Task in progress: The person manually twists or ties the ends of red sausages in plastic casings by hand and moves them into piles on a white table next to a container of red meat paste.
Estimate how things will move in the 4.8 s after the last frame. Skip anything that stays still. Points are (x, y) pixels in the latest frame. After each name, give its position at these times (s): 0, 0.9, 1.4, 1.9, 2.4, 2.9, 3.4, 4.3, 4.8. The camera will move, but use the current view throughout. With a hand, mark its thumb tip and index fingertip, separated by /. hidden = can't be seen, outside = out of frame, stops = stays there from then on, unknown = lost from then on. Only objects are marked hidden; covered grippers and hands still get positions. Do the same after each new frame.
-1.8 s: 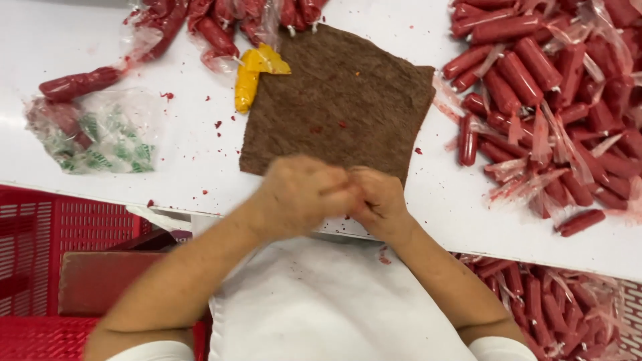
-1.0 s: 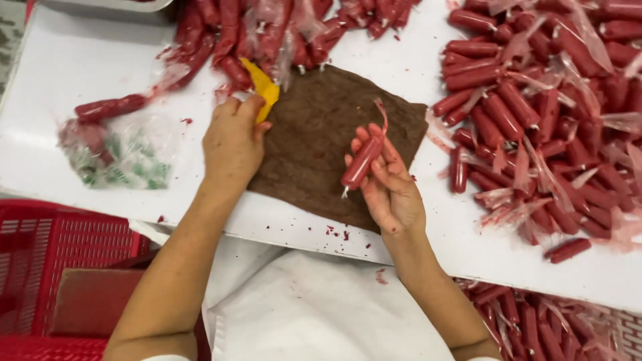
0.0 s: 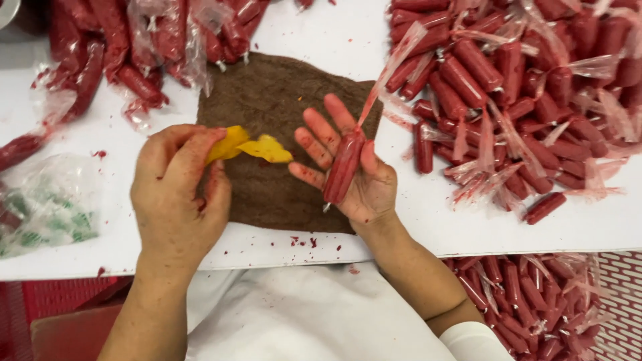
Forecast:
yellow tape-wrapped tool: (239, 143) (341, 187) (344, 171) (339, 193) (200, 157) (142, 161) stops
red sausage in plastic casing: (343, 167) (349, 167) (347, 175) (349, 176) (633, 95) hidden hidden hidden hidden
red sausage in plastic casing: hidden hidden hidden hidden hidden hidden outside (304, 196) (289, 238)
left hand: (208, 164)/(216, 132) (317, 200)/(329, 167) (322, 208)/(347, 177) (326, 197)/(348, 166) (187, 158)/(168, 118) outside outside (302, 208)/(284, 203) (302, 241)/(275, 246)
right hand: (367, 146)/(329, 101) (370, 148)/(319, 108) (367, 146)/(315, 110) (364, 146)/(311, 113) outside/(609, 41) (436, 134)/(421, 125) (340, 162)/(326, 152) (486, 231)/(484, 241) (335, 209)/(320, 221)

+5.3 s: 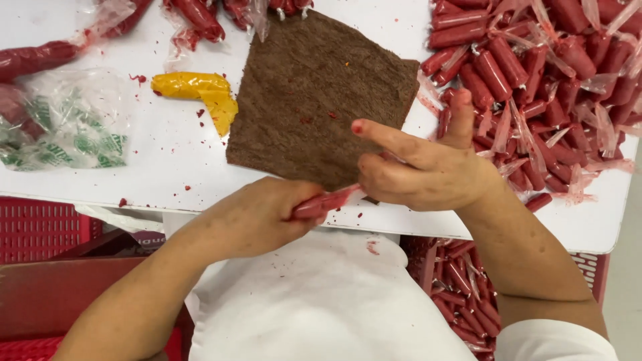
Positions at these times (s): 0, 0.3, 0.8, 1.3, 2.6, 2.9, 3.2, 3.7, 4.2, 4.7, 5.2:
red sausage in plastic casing: (316, 206) (296, 172) (194, 261) (197, 189) (331, 163) (341, 216) (340, 158) (339, 163) (354, 152) (369, 188) (560, 27)
left hand: (309, 218)/(296, 219) (326, 199)/(322, 134) (90, 312)/(178, 266) (188, 142)/(200, 130) (313, 218)/(318, 229) (349, 202)/(354, 203) (351, 169)/(349, 173) (365, 186)/(342, 161) (356, 156)/(354, 138) (345, 141)/(347, 143) outside
right hand: (410, 112)/(376, 133) (315, 168)/(299, 159) (410, 66)/(393, 68) (141, 39)/(98, 11) (335, 208)/(319, 207) (393, 212)/(399, 215) (372, 173)/(364, 176) (354, 171)/(344, 168) (346, 157)/(377, 141) (375, 163)/(364, 177) (497, 114)/(504, 72)

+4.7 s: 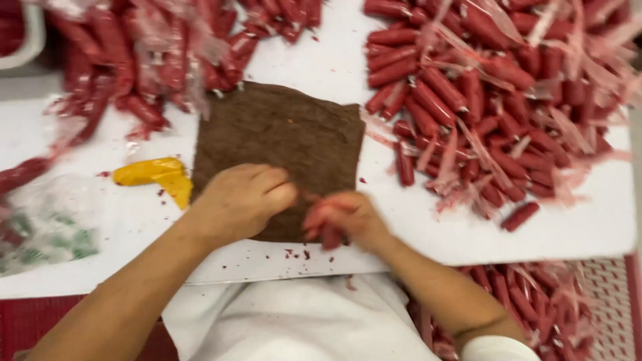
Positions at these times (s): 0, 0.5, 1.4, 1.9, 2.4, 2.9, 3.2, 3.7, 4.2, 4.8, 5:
red sausage in plastic casing: (329, 229) (474, 45) stops
red sausage in plastic casing: hidden outside (268, 245) (277, 223) (286, 245) (260, 225) (272, 241) (276, 273) (259, 204) (274, 235) (284, 205)
left hand: (279, 196)/(281, 198) outside (265, 216)/(255, 168) (288, 194)/(298, 181) (243, 290)/(278, 250) (262, 284)/(273, 286) (276, 297)/(280, 308) (280, 247)/(287, 246) (272, 222)/(273, 232) (303, 243)/(272, 227) (300, 242)/(279, 221)
right hand: (318, 209)/(311, 223) (402, 152)/(404, 110) (314, 154)/(296, 175) (324, 156)/(314, 162) (273, 224)/(264, 190) (264, 276)/(261, 268) (280, 289)/(272, 288) (294, 245)/(291, 240) (287, 223)/(282, 222) (287, 229)/(275, 230) (294, 220)/(285, 209)

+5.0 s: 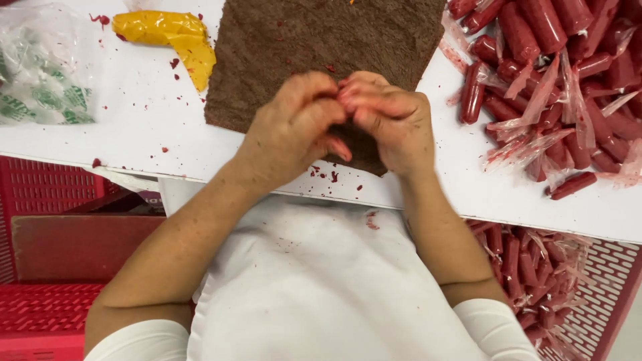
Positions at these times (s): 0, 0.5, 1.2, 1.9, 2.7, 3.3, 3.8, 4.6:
red sausage in plastic casing: hidden hidden hidden hidden (346, 99) (364, 140) (335, 147) (331, 159)
left hand: (352, 151)/(332, 120) (345, 147)/(347, 102) (342, 99)/(343, 98) outside (336, 83)/outside (339, 154)/(368, 163) (314, 206)/(316, 220) (317, 136)/(309, 145)
right hand: (353, 121)/(345, 104) (346, 105)/(342, 95) (322, 113)/(329, 89) outside (377, 19)/(350, 48) (364, 113)/(355, 137) (335, 192)/(319, 192) (354, 163)/(338, 166)

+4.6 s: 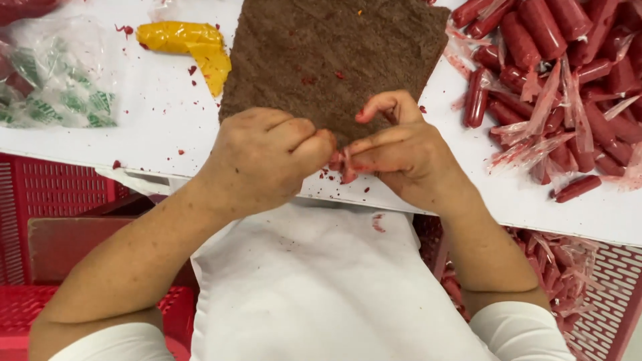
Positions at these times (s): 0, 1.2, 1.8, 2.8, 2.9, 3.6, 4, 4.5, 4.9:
red sausage in plastic casing: (337, 160) (328, 131) (392, 93) (428, 31) stops
red sausage in plastic casing: hidden hidden hidden (349, 103) (343, 109) (366, 91) (332, 109) (318, 219) (302, 154)
left hand: (324, 138)/(317, 147) (320, 162)/(322, 153) outside (358, 87)/(361, 9) (375, 61)/(391, 37) outside/(425, 16) (183, 206)/(266, 128) (314, 254)/(314, 260) (336, 152)/(337, 178)
right hand: (359, 164)/(344, 167) (332, 136)/(328, 125) (403, 44)/(396, 46) (397, 45)/(377, 63) (348, 78)/(341, 78) (347, 115)/(341, 115) (306, 142)/(301, 138) (345, 247)/(326, 263) (339, 136)/(342, 151)

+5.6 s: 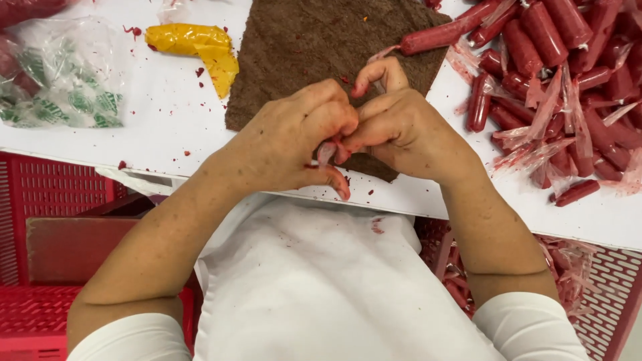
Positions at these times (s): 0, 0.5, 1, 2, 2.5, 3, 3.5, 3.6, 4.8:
red sausage in plastic casing: (329, 150) (342, 164) (349, 131) (490, 16) stops
red sausage in plastic casing: hidden hidden hidden (432, 24) (363, 115) (340, 145) (294, 134) (284, 126) (118, 144)
left hand: (355, 199)/(343, 135) (355, 164)/(337, 145) (371, 125)/(368, 129) (429, 22)/(427, 25) (365, 140)/(367, 112) (352, 161)/(333, 154) (317, 151)/(294, 134) (309, 155)/(307, 95) (133, 160)/(170, 155)
right hand: (344, 144)/(338, 156) (336, 144)/(333, 129) (353, 135)/(357, 105) (531, 6)/outside (490, 18)/(462, 29) (379, 144)/(359, 118) (344, 106)/(332, 118) (319, 110)/(295, 112) unknown

